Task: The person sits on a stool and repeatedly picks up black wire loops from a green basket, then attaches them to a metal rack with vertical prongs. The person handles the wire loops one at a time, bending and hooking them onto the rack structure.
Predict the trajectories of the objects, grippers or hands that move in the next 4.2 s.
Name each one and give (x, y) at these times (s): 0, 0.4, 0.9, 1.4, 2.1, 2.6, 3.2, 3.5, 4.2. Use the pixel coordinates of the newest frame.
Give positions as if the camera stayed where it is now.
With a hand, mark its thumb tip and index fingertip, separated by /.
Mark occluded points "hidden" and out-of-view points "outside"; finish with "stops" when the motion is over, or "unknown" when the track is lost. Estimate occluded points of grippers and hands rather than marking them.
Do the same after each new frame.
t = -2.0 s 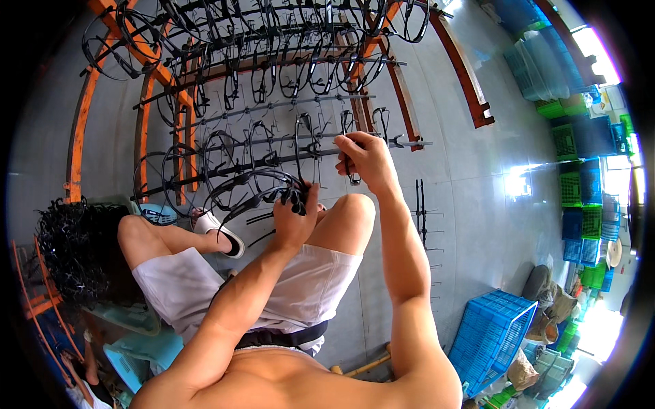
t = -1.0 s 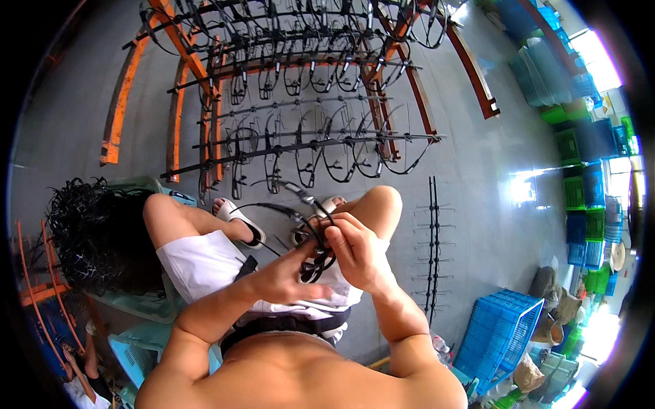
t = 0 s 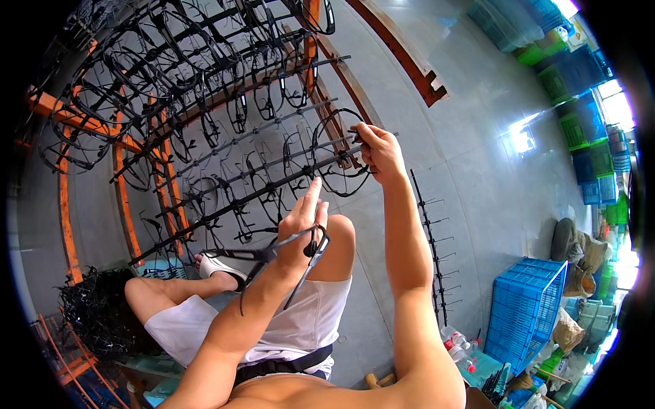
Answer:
black loop-shaped eyeglass frame: (358, 138) (357, 138) (370, 150) (373, 150) (377, 142) (371, 144) (369, 143) (372, 145) (374, 153)
bunch of black eyeglass frames: (281, 251) (287, 240) (287, 230) (287, 226) (291, 217) (299, 208) (298, 205) (295, 207) (292, 213)
left hand: (321, 205)/(318, 181) (331, 201)/(327, 192) (330, 185)/(324, 185) (332, 190)/(326, 186) (334, 202)/(329, 176) (335, 204)/(333, 199) (334, 201)/(332, 197) (334, 201)/(332, 197) (330, 196)/(330, 194)
right hand: (361, 124)/(352, 133) (360, 123)/(350, 130) (381, 161)/(370, 151) (378, 166)/(380, 151) (384, 143)/(395, 143) (384, 135)/(381, 130) (379, 137)/(378, 132) (384, 149)/(384, 141) (375, 182)/(385, 163)

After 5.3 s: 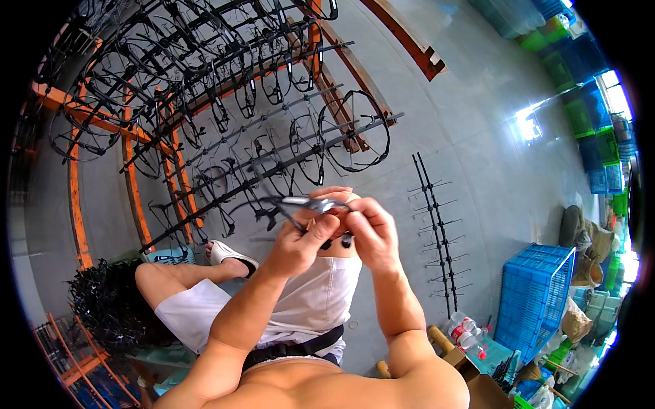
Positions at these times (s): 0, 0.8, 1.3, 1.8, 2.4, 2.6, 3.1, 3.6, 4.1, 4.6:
black loop-shaped eyeglass frame: (319, 206) (326, 133) (331, 134) stops
black loop-shaped eyeglass frame: hidden (263, 181) (250, 195) (250, 186) (294, 195) (343, 190) (307, 155) (300, 150) (308, 155) hidden
left hand: (323, 217)/(333, 185) (312, 200)/(310, 195) (306, 189)/(301, 185) (303, 178)/(299, 176) (316, 235)/(315, 226) (333, 255)/(327, 232) (271, 208)/(267, 200) (272, 208)/(268, 202) (271, 195)/(266, 190) (284, 201)/(281, 197)
right hand: (351, 210)/(346, 205) (334, 126)/(333, 115) (345, 144)/(343, 129) (344, 163)/(347, 150) (303, 228)/(295, 208) (342, 208)/(322, 203) (307, 146)/(302, 150) (300, 147)/(293, 154) (311, 181)/(310, 166) (329, 168)/(331, 153)

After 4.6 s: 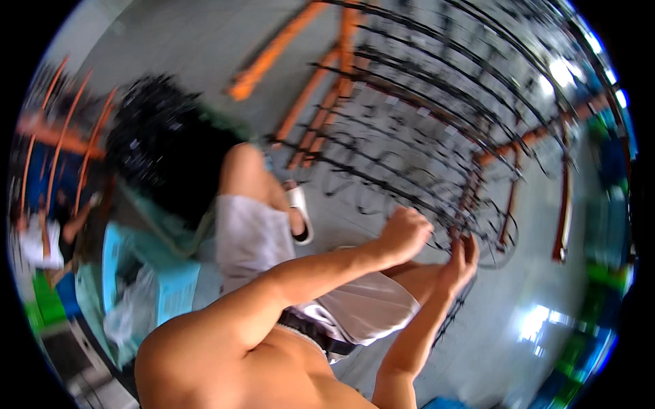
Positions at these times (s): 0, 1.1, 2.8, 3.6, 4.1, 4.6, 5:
black loop-shaped eyeglass frame: hidden (228, 158) (431, 199) (432, 201) (435, 206) (433, 204) (444, 207)
black loop-shaped eyeglass frame: hidden hidden (213, 179) (383, 186) (384, 172) (383, 174) (372, 181)
black loop-shaped eyeglass frame: hidden hidden hidden (358, 202) (350, 182) (350, 187) (336, 192)
left hand: (426, 236)/(427, 232) (236, 196)/(233, 178) (188, 222)/(187, 211) (382, 225)/(379, 220) (390, 206)/(388, 201) (390, 211)/(387, 205) (379, 219)/(381, 216)
right hand: (461, 243)/(467, 234) (237, 177)/(236, 182) (447, 198)/(435, 196) (443, 206)/(431, 201) (429, 224)/(424, 217) (425, 219)/(420, 217) (419, 233)/(433, 229)

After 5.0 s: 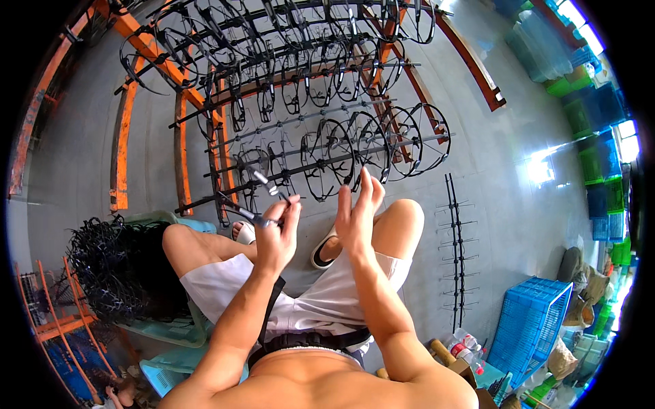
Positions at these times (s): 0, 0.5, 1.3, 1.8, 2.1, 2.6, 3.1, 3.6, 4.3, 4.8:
black loop-shaped eyeglass frame: (264, 182) (333, 160) (297, 160) (302, 165) (301, 166) (302, 164) (302, 164) (302, 164) (302, 164) hidden
black loop-shaped eyeglass frame: (246, 213) (209, 279) (228, 261) (226, 251) (226, 250) (218, 253) (273, 177) (271, 173) (267, 177) hidden
left hand: (296, 207)/(298, 202) (246, 230)/(244, 214) (264, 216)/(261, 210) (265, 204)/(262, 199) (265, 207)/(262, 202) (217, 231)/(243, 215) (232, 229)/(225, 219) (234, 228)/(229, 219) (240, 218)/(234, 210) (247, 213)/(243, 206)
right hand: (342, 191)/(354, 177) (343, 187)/(331, 194) (307, 154)/(296, 162) (310, 189)/(304, 182) (313, 186)/(304, 177) (253, 261)/(249, 243) (279, 177)/(277, 174) (272, 163)/(268, 165) (270, 206)/(271, 194) (282, 190)/(280, 187)

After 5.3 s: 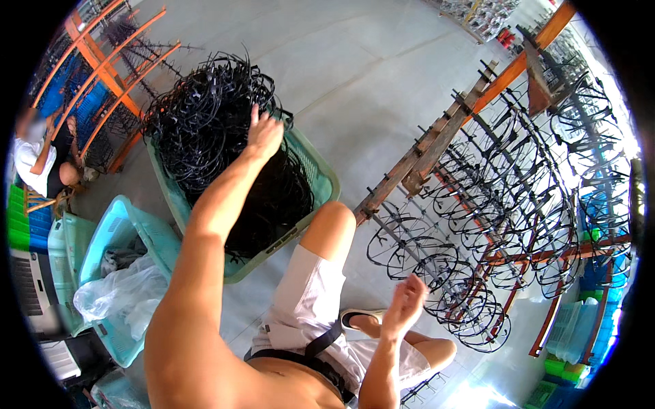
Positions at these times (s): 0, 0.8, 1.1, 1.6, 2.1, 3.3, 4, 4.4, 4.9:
black pronged rod loaded with frames: (432, 271) (432, 271) (432, 271) (432, 271) (432, 271) (424, 276) (508, 216) (534, 181) (542, 151)
black loop-shaped eyeglass frame: hidden (435, 268) (416, 256) (420, 253) (420, 255) hidden hidden hidden hidden
left hand: (277, 130)/(279, 124) (392, 275)/(403, 265) (390, 274)/(393, 271) (388, 276)/(392, 271) (389, 275)/(393, 271) (361, 217)/(368, 207) (514, 105)/(536, 77) (511, 77)/(518, 45) (484, 35)/(495, 9)
right hand: (400, 286)/(410, 276) (441, 273)/(442, 262) (426, 255)/(421, 248) (426, 255)/(422, 246) (426, 258)/(422, 249) (474, 364)/(488, 356) (534, 378)/(542, 375) (585, 353)/(595, 349) (595, 336)/(599, 334)

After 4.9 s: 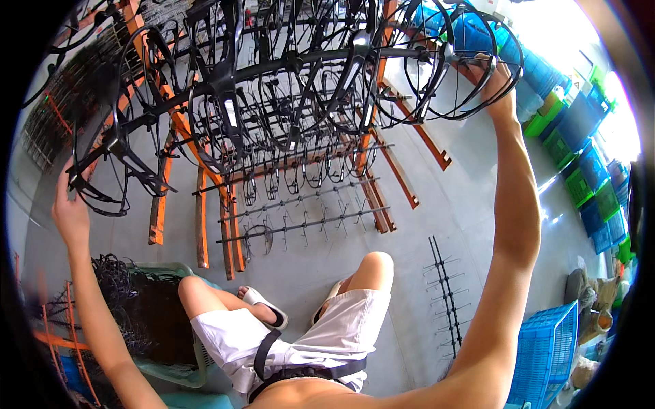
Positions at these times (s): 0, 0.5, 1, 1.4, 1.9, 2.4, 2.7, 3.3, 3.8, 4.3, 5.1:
black pronged rod loaded with frames: (281, 65) (272, 53) stops
empty black pronged rod: (305, 224) (305, 224) (305, 224) (320, 227) (321, 241) (364, 270) (397, 296) (403, 319) stops
empty black pronged rod: (299, 198) (299, 198) (299, 198) (299, 198) (299, 198) (299, 198) (299, 198) (299, 198) (299, 198) (297, 197) (334, 232)
left hand: (78, 173)/(70, 157) (131, 250)/(118, 242) (244, 239)/(233, 233) (241, 234)/(234, 235) (229, 246)/(232, 249) (305, 250)/(305, 250) (350, 262)/(351, 265) (268, 245)/(268, 247) (234, 244)/(233, 245) (242, 226)/(236, 228) (236, 244)/(239, 245)
right hand: (476, 67)/(477, 59) (480, 152)/(496, 147) (354, 201)/(360, 203) (364, 209)/(361, 210) (379, 231)/(374, 230) (428, 289)/(428, 288) (448, 333)/(447, 332) (438, 374)/(432, 375) (367, 209)/(368, 211) (357, 194)/(353, 197) (398, 239)/(393, 239)

